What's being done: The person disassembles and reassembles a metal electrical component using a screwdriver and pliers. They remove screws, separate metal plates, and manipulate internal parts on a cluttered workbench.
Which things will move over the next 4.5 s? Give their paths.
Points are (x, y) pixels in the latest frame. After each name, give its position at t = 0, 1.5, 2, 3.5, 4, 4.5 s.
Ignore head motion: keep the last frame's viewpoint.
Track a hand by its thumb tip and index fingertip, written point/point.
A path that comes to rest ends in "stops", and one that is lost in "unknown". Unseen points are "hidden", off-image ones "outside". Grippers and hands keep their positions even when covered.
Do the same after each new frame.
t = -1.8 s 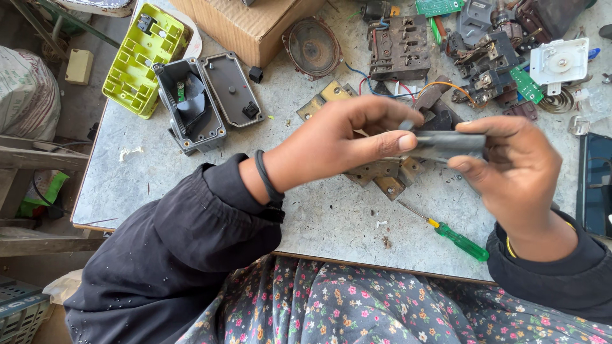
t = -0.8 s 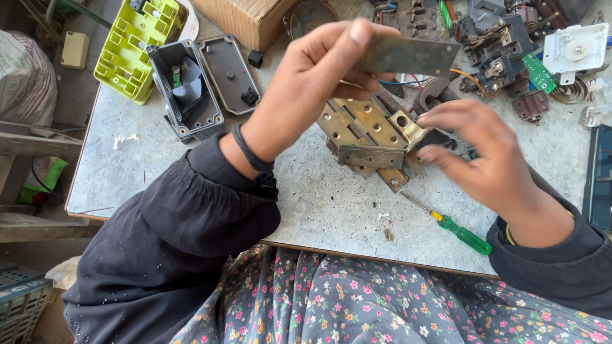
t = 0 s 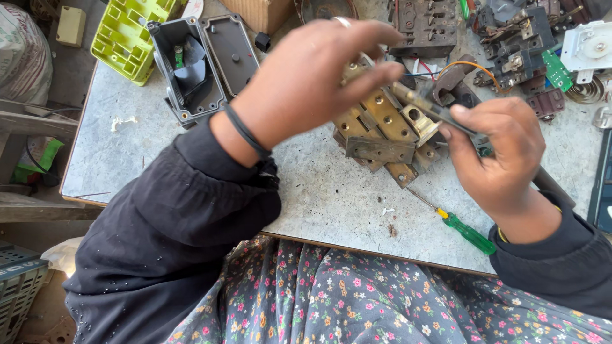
large brass door hinge: (432, 110) (371, 25) (406, 86) (370, 116) (339, 89) (321, 73)
small folded metal hinge: (380, 150) (395, 147) hidden (412, 136) (402, 127) (419, 127)
left hand: (392, 76)/(390, 45) outside (364, 25)/(364, 37) (388, 77)/(397, 71) (333, 30)/outside (306, 1)/outside
right hand: (441, 123)/(457, 114) (399, 154)/(407, 133) (411, 162)/(498, 70) (421, 155)/(432, 126) (419, 148)/(412, 129) (392, 195)/(394, 146)

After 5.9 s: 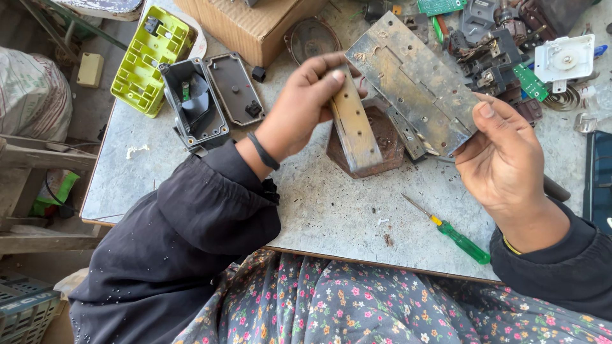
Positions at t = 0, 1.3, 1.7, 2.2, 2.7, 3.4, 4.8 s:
large brass door hinge: (353, 119) (360, 160) stops
large tarnished brass door hinge: (413, 84) (379, 107) (379, 113) (387, 108) (398, 107) (380, 113) (367, 142)
left hand: (341, 75)/(352, 56) (375, 112)/(372, 112) (374, 111)/(372, 104) (375, 110)/(391, 101) (377, 117)/(387, 108) (381, 121)/(384, 69) (387, 160)/(366, 67)
right hand: (489, 109)/(466, 99) (408, 153)/(423, 111) (378, 182)/(419, 107) (404, 166)/(429, 113) (456, 136)/(432, 132) (413, 159)/(411, 136) (404, 174)/(420, 112)

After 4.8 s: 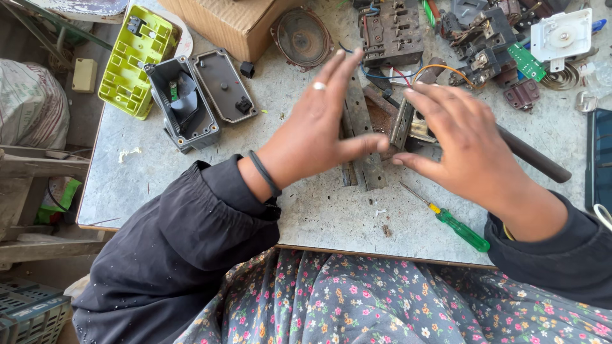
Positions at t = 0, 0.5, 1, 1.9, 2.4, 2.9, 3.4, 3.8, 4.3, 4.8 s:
large brass door hinge: (350, 153) (350, 153) (350, 153) (350, 153) (350, 153) (351, 146) (352, 138) (341, 133) (289, 109) (288, 117)
large tarnished brass door hinge: (363, 129) (363, 129) (363, 129) (363, 129) (363, 129) (367, 123) (373, 118) (353, 108) (292, 100) (295, 106)
small folded metal hinge: (403, 124) (388, 124) (362, 148) (362, 148) (362, 148) hidden hidden hidden hidden hidden
brass bracket with round hole: (423, 131) (423, 131) (423, 131) (413, 119) (375, 135) (365, 138) (383, 141) (378, 103) (334, 79) (323, 91)
left hand: (382, 146)/(355, 50) (362, 103)/(350, 38) (373, 128)/(345, 44) (361, 119)/(339, 58) (370, 155)/(323, 88) (390, 159)/(366, 65) (384, 159)/(402, 90) (367, 125)/(382, 83) (317, 107)/(321, 73) (307, 113)/(308, 85)
right hand: (400, 159)/(413, 93) (382, 169)/(396, 102) (415, 153)/(421, 93) (437, 126)/(433, 115) (399, 140)/(386, 137) (391, 143)/(392, 114) (393, 147)/(391, 115) (378, 157)/(396, 108) (370, 171)/(368, 126) (370, 171)/(366, 126)

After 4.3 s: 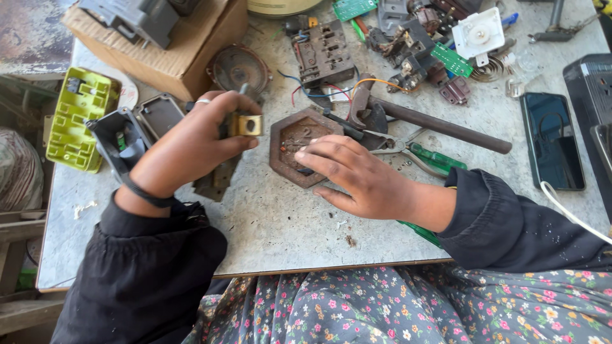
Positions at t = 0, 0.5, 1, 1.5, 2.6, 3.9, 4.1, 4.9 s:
large tarnished brass door hinge: (229, 143) (238, 147) (246, 153) (250, 154) (250, 151) (241, 144) stops
brass bracket with round hole: (247, 125) (245, 135) (256, 142) (256, 139) (248, 124) (232, 116) stops
left hand: (257, 145)/(255, 114) (254, 151)/(250, 125) (251, 156)/(256, 130) (251, 150)/(259, 128) (264, 153)/(248, 111) (247, 121)/(232, 106) (250, 125)/(232, 108) (255, 136)/(238, 99)

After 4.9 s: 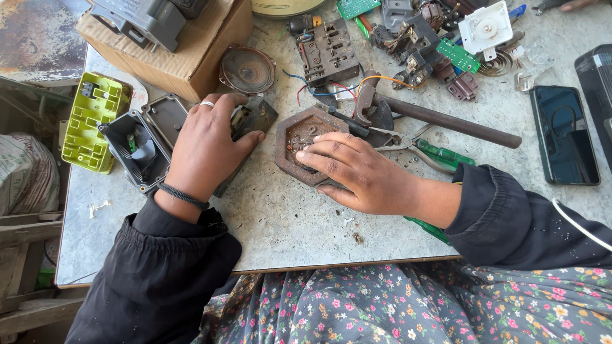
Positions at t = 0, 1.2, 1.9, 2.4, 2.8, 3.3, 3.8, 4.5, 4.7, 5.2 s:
left hand: (260, 137)/(242, 102) (258, 142)/(241, 102) (262, 133)/(246, 99) (269, 133)/(249, 90) (262, 143)/(250, 96) (255, 142)/(243, 97) (257, 131)/(243, 93) (261, 127)/(249, 98) (260, 128)/(249, 98) (269, 123)/(265, 97)
right hand: (324, 195)/(302, 157) (324, 194)/(301, 169) stops

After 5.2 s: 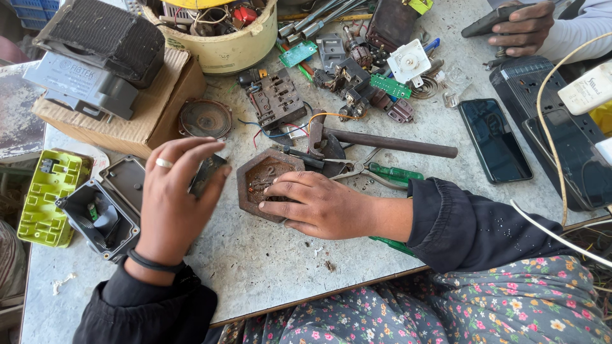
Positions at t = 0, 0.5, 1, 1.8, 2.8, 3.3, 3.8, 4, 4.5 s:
left hand: (226, 170)/(219, 148) (303, 239)/(308, 213) (308, 256)/(320, 240) (303, 259)/(315, 244) (293, 219)/(276, 163) (261, 187)/(252, 147) (269, 191)/(262, 153) (273, 194)/(265, 155) (280, 200)/(271, 158)
right hand: (290, 229)/(262, 209) (293, 225)/(274, 202) (290, 223)/(268, 202) (290, 227)/(268, 203) (288, 224)/(263, 207) (290, 222)/(263, 204) (290, 231)/(267, 206) (291, 229)/(268, 205) (290, 225)/(272, 203)

